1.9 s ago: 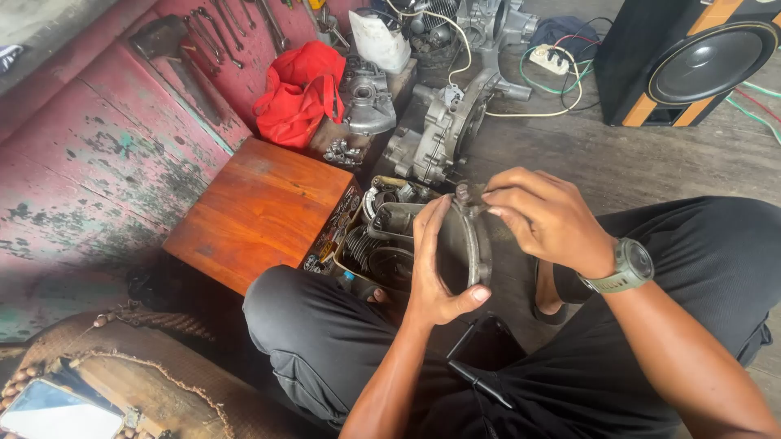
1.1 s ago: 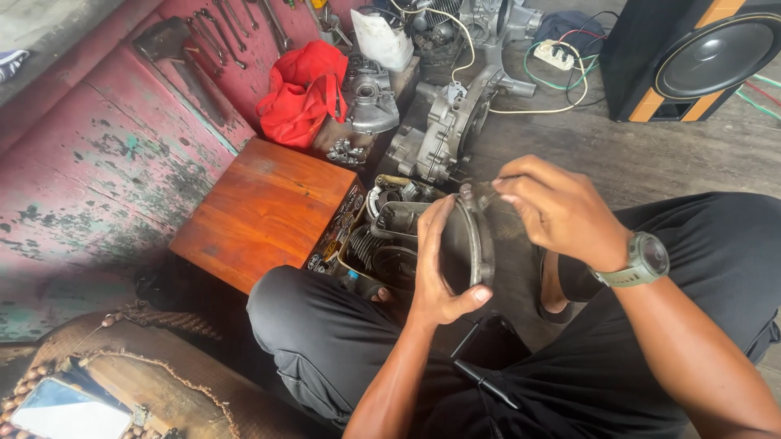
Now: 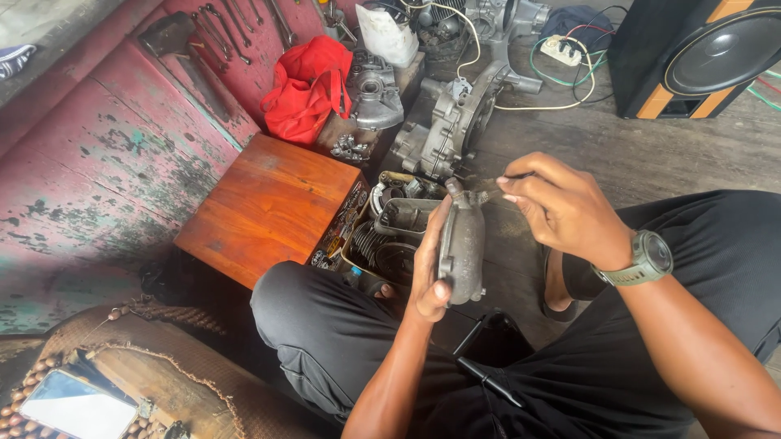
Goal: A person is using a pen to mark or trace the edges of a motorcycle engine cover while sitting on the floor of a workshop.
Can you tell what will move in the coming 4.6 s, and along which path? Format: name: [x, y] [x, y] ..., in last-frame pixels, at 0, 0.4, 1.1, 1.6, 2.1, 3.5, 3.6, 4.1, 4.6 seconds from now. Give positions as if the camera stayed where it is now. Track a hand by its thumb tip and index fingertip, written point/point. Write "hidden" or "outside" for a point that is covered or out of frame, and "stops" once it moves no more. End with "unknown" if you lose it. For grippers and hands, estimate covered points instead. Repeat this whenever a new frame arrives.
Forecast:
grey round metal engine cover: [464, 248] [466, 250] [462, 251] [457, 253] [456, 252] [466, 257] [464, 259] [469, 266] [471, 265]
blue pen-like tool: [537, 183] [532, 186] [529, 191] [531, 191] [520, 193] [532, 196] [529, 200] [515, 208] [528, 196]
left hand: [449, 301]/[456, 199] [447, 293]/[465, 198] [435, 285]/[467, 206] [423, 271]/[466, 208] [419, 255]/[461, 214] [417, 252]/[463, 252] [416, 248]/[462, 253] [415, 246]/[474, 237] [417, 241]/[489, 223]
right hand: [513, 187]/[506, 195] [507, 190]/[501, 201] [505, 199]/[499, 208] [506, 189]/[498, 195] [495, 201]/[484, 206] [505, 209]/[492, 201] [503, 213]/[491, 206] [492, 229]/[482, 220] [506, 211]/[494, 205]

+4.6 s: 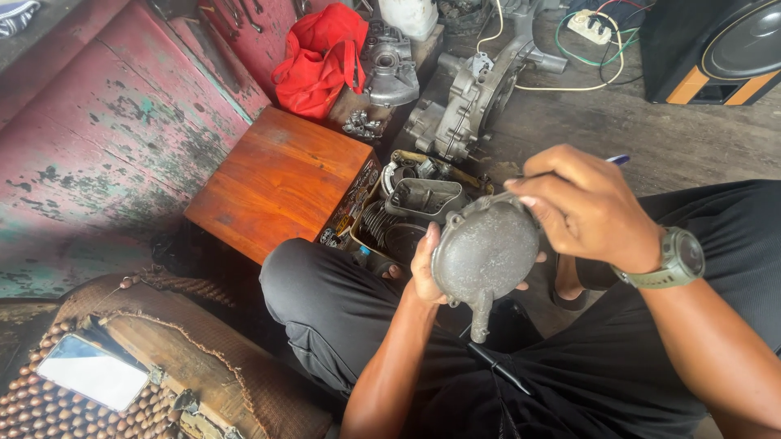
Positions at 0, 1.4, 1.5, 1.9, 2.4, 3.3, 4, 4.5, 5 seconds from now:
grey round metal engine cover: [486, 251] [489, 254] [488, 257] [488, 256] [487, 262] [523, 266] [516, 261] [529, 259] [514, 263]
blue pen-like tool: [553, 182] [541, 179] [552, 173] [545, 176] [562, 173] [600, 188] [583, 187] [585, 187] [598, 187]
left hand: [431, 225]/[506, 209] [439, 221]/[512, 214] [435, 223]/[511, 214] [433, 217]/[505, 221] [479, 214]/[539, 242] [476, 227]/[552, 230] [474, 219]/[549, 227] [470, 207]/[559, 236] [470, 225]/[530, 222]
right hand: [528, 197]/[515, 190] [520, 197]/[505, 195] [533, 188]/[517, 185] [519, 187]/[507, 198] [539, 184]/[519, 198] [591, 208]/[563, 205] [576, 211]/[554, 201] [576, 199]/[540, 202] [593, 203]/[546, 206]

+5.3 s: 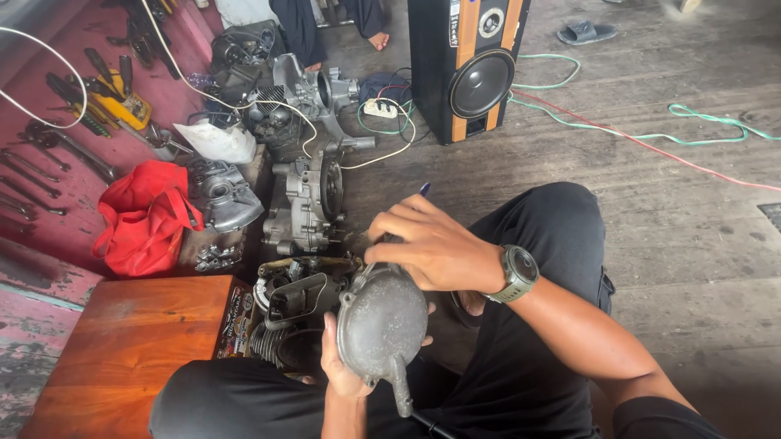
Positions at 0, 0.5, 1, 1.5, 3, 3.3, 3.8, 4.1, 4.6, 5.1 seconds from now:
grey round metal engine cover: [382, 326] [384, 320] [377, 314] [372, 304] [368, 305] [361, 307] [364, 303] stops
blue pen-like tool: [394, 230] [392, 245] [377, 246] [381, 241] [382, 245] [384, 243] [388, 238] [390, 238] [389, 236] [380, 254]
left hand: [326, 306]/[379, 277] [329, 317]/[377, 291] [329, 311]/[363, 284] [317, 288]/[371, 270] [336, 296]/[357, 258] [341, 298]/[354, 259] [342, 300]/[347, 264] [343, 300]/[349, 265] [349, 304]/[344, 263] [354, 303]/[338, 263]
right hand: [390, 247]/[377, 265] [399, 266]/[375, 267] [390, 277]/[367, 271] [372, 255]/[363, 265] [367, 254]/[357, 257] [369, 254]/[358, 255] [371, 247]/[360, 249] [374, 247]/[362, 251] [371, 246]/[361, 247] [365, 262]/[357, 266]

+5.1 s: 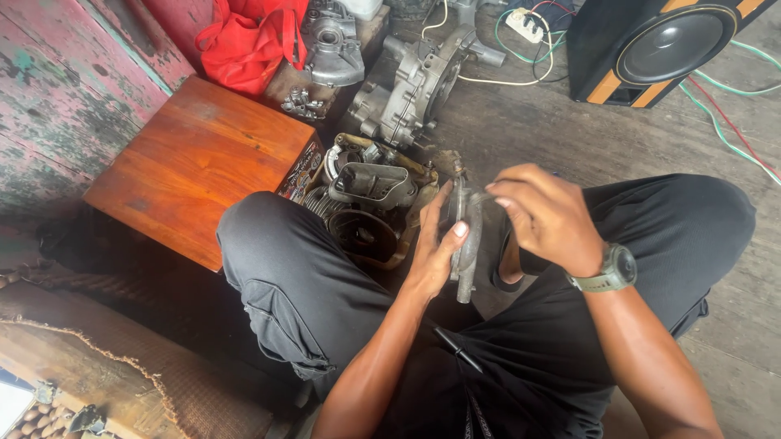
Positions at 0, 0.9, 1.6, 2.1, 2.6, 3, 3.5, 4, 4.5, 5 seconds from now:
blue pen-like tool: [525, 191] [523, 179] [512, 187] [525, 179] [521, 181] [530, 176] [524, 182] [536, 177] stops
left hand: [464, 227]/[449, 182] [455, 222]/[450, 182] [451, 219]/[460, 187] [456, 221]/[464, 188] [454, 217]/[465, 185] [456, 216]/[469, 189] [454, 218]/[471, 190] [456, 222]/[473, 191] [447, 214]/[470, 197] [434, 207]/[480, 234]
right hand: [504, 193]/[490, 193] [512, 181]/[503, 189] [496, 194]/[488, 204] [505, 182]/[501, 188] [503, 186]/[494, 192] [511, 181]/[503, 186] [508, 187]/[496, 196] [521, 177]/[508, 182] [516, 179]/[504, 184] [516, 178]/[502, 185]

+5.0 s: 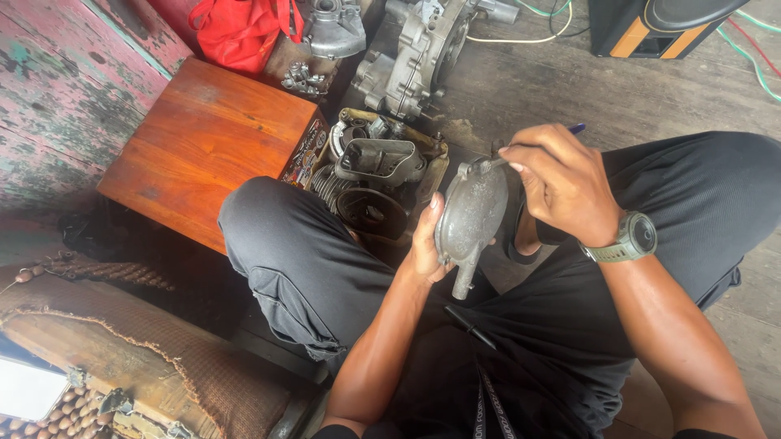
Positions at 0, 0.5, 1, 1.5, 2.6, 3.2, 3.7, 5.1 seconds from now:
grey round metal engine cover: [473, 213] [474, 213] [475, 213] [473, 212] [457, 198] [440, 191] [438, 190] [443, 198]
blue pen-like tool: [532, 148] [522, 154] [529, 147] [527, 144] [508, 191] [507, 216] [513, 209] [509, 203]
left hand: [433, 186]/[482, 212] [441, 183]/[492, 209] [436, 185]/[486, 201] [438, 182]/[487, 200] [419, 174]/[473, 181] [407, 169]/[453, 181] [405, 169]/[440, 173] [416, 161]/[450, 175]
right hand: [517, 150]/[502, 159] [508, 162]/[493, 173] [514, 160]/[491, 177] [525, 163]/[489, 181] [482, 196]/[456, 194] [479, 215]/[460, 216] [487, 220]/[471, 215] [478, 221]/[476, 218]

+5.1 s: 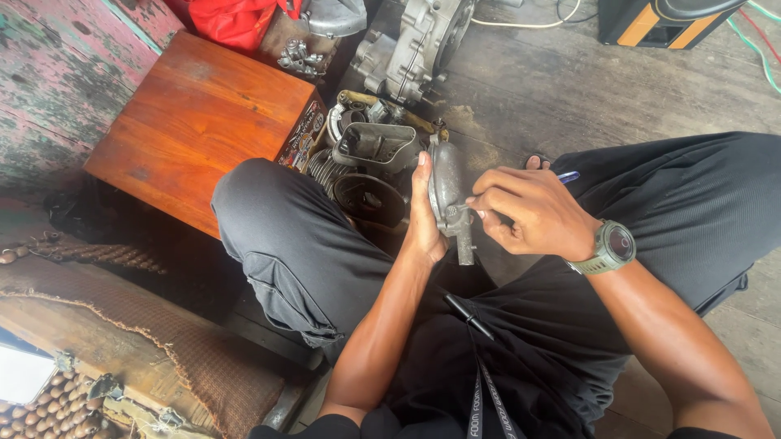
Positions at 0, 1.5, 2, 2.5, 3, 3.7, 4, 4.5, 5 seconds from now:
blue pen-like tool: [517, 193] [497, 176] [509, 159] [489, 177] [514, 161] [507, 169] [503, 170] stops
left hand: [423, 146]/[455, 162] [403, 148]/[460, 168] stops
right hand: [485, 210]/[483, 206] [471, 206]/[466, 215] [500, 183]/[474, 193] [491, 215]/[466, 216] [504, 185]/[476, 193] [492, 197]/[473, 205] [495, 203]/[478, 204] [488, 208]/[475, 211] [494, 207]/[481, 210]

